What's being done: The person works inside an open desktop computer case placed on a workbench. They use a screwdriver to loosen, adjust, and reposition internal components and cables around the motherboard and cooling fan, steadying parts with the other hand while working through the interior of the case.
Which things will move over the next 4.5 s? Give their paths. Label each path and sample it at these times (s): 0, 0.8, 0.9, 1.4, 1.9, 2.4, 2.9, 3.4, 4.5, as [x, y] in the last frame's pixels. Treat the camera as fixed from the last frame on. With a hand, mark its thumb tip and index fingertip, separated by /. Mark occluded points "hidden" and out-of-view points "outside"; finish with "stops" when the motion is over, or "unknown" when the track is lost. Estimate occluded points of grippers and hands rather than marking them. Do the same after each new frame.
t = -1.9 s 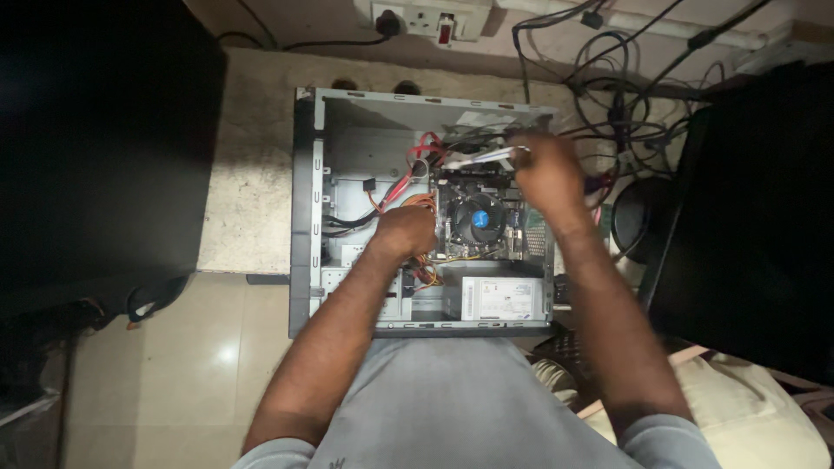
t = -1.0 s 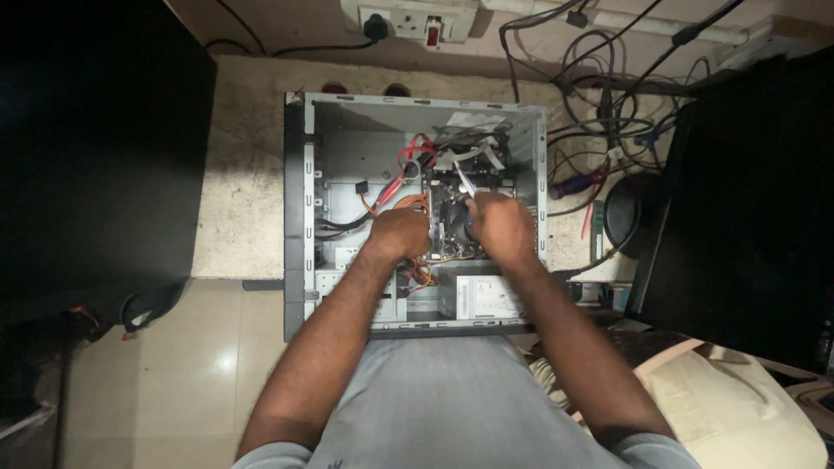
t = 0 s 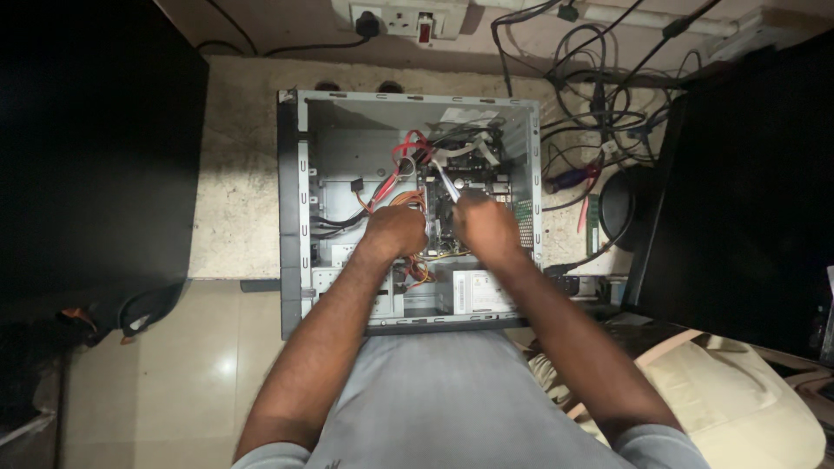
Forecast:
white and purple toothbrush: [448, 184] [458, 182] [463, 182] [478, 179] [463, 163] [462, 171] [470, 179] [506, 166] [499, 170]
left hand: [415, 239]/[414, 234] [420, 226]/[418, 220] [428, 203]/[432, 196] [427, 171]/[450, 145] [429, 159]/[431, 152] [420, 154]/[415, 150] [426, 158]/[427, 155] [427, 158]/[420, 155] [436, 144]/[433, 145]
right hand: [455, 211]/[465, 211] [462, 205]/[473, 207] [466, 203]/[476, 206] [482, 203]/[489, 205] [464, 186]/[471, 187] [462, 189]/[472, 189] [471, 200]/[479, 198] [503, 195]/[502, 190] [492, 207]/[500, 204]

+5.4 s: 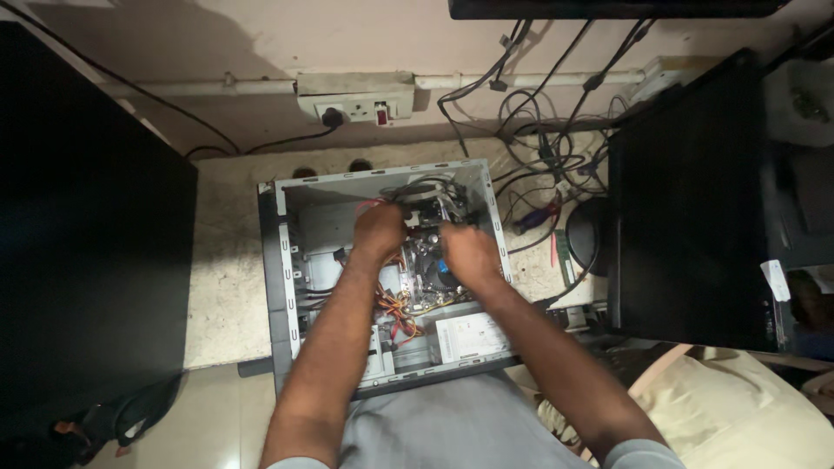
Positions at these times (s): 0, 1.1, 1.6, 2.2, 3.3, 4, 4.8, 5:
white and purple toothbrush: [444, 216] [470, 255] [461, 228] [457, 232] [455, 222] [479, 219] stops
left hand: [398, 227]/[400, 222] [404, 229]/[409, 217] [405, 230]/[409, 219] [405, 234]/[410, 223] [412, 229]/[408, 222] [422, 226]/[418, 210] stops
right hand: [451, 244]/[450, 241] [467, 286]/[474, 281] [465, 256]/[464, 247] [452, 270]/[458, 257] [457, 254]/[454, 245] [468, 255]/[468, 240] stops

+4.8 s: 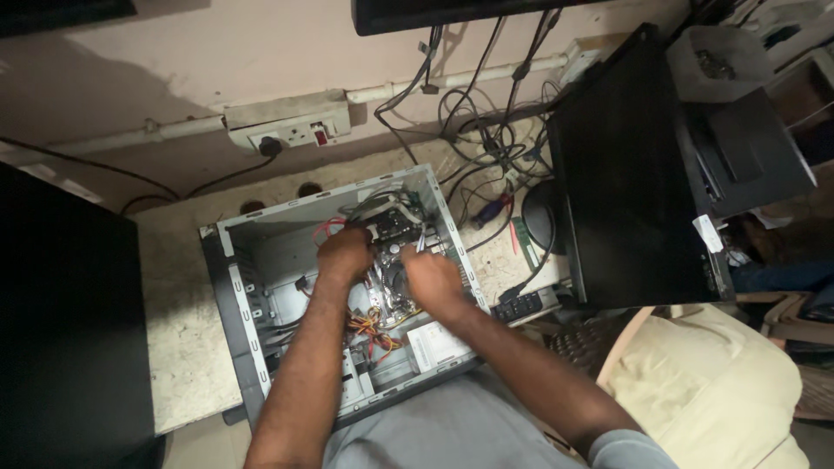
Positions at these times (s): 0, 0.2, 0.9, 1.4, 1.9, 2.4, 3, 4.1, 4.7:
white and purple toothbrush: [421, 242] [420, 245] [437, 252] [436, 254] [440, 254] [433, 236] [430, 225] [425, 213] [422, 235]
right hand: [413, 278]/[413, 262] [413, 278]/[414, 265] [438, 287]/[435, 276] [440, 286]/[437, 278] [441, 282]/[440, 280] [434, 273]/[430, 262] [459, 233]/[440, 222] [448, 210]/[427, 205] [445, 249]/[434, 233]

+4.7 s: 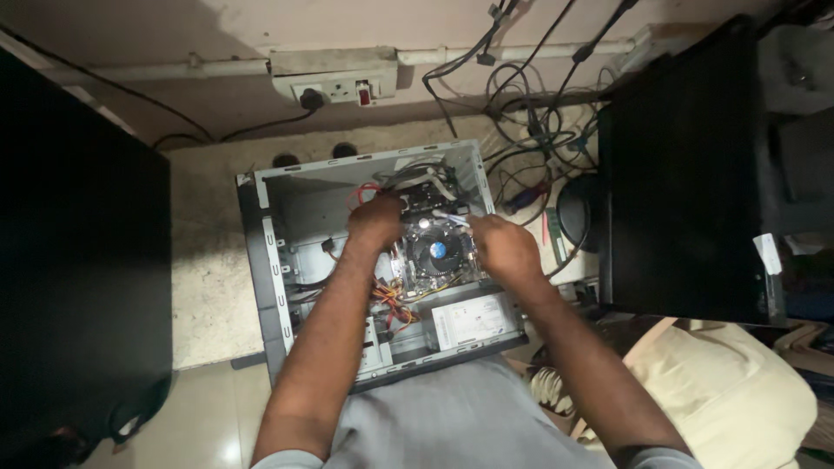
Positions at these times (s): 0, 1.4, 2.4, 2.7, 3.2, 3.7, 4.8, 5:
white and purple toothbrush: [455, 220] [438, 217] [423, 201] [426, 196] [446, 192] [497, 238] [492, 265] [496, 268]
right hand: [476, 237]/[467, 220] [459, 221]/[455, 214] [439, 178]/[433, 177] [438, 175]/[438, 174] [465, 184]/[465, 178] [508, 251]/[506, 243] [513, 288]/[505, 282] [519, 291]/[508, 280]

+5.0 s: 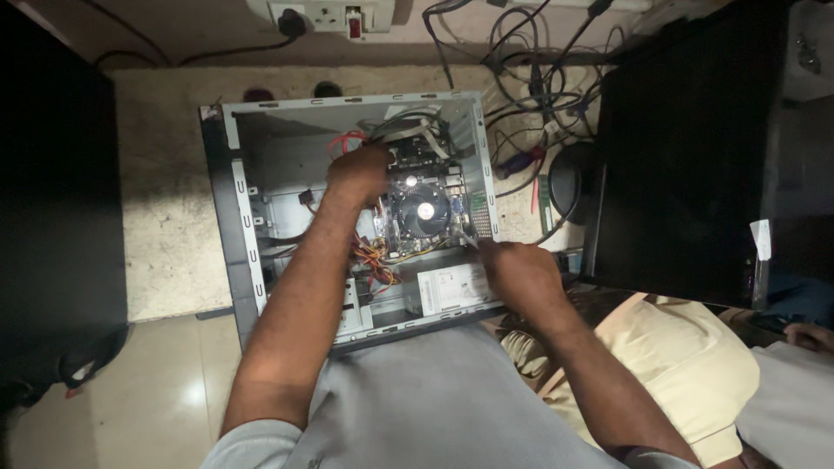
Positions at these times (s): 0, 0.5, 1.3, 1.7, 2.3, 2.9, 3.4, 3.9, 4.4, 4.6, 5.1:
white and purple toothbrush: [470, 241] [469, 256] [465, 248] [496, 232] [483, 208] [472, 192] [485, 188] [493, 199] [491, 173] [490, 190] [490, 183]
left hand: [378, 180]/[387, 168] [380, 180]/[388, 169] [382, 180]/[388, 169] [386, 176]/[397, 167] [390, 167]/[400, 158] [393, 165]/[405, 152] [400, 160]/[406, 150] [402, 162]/[409, 149] [401, 162]/[408, 150] [401, 160]/[403, 148] [404, 162]/[414, 149]
right hand: [491, 264]/[481, 253] [489, 263]/[479, 247] [493, 257]/[482, 244] [523, 246]/[514, 228] [504, 217]/[485, 206] [483, 174]/[474, 175] [490, 167]/[484, 167] [496, 163]/[492, 167] [493, 147]/[487, 146] [492, 158]/[488, 154] [493, 154]/[490, 150]

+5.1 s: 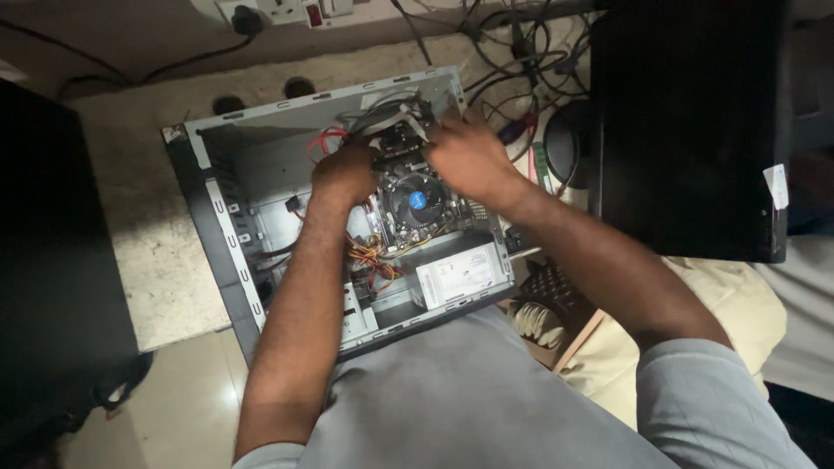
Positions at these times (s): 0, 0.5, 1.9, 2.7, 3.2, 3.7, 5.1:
white and purple toothbrush: [446, 186] [448, 177] [451, 147] [447, 189] [482, 177] [470, 174] [450, 174]
right hand: [444, 160]/[441, 156] [449, 157]/[443, 154] [475, 147]/[479, 143] [485, 197]/[477, 183] [516, 178]/[496, 161] [504, 170]/[490, 162] [482, 185]/[464, 164]

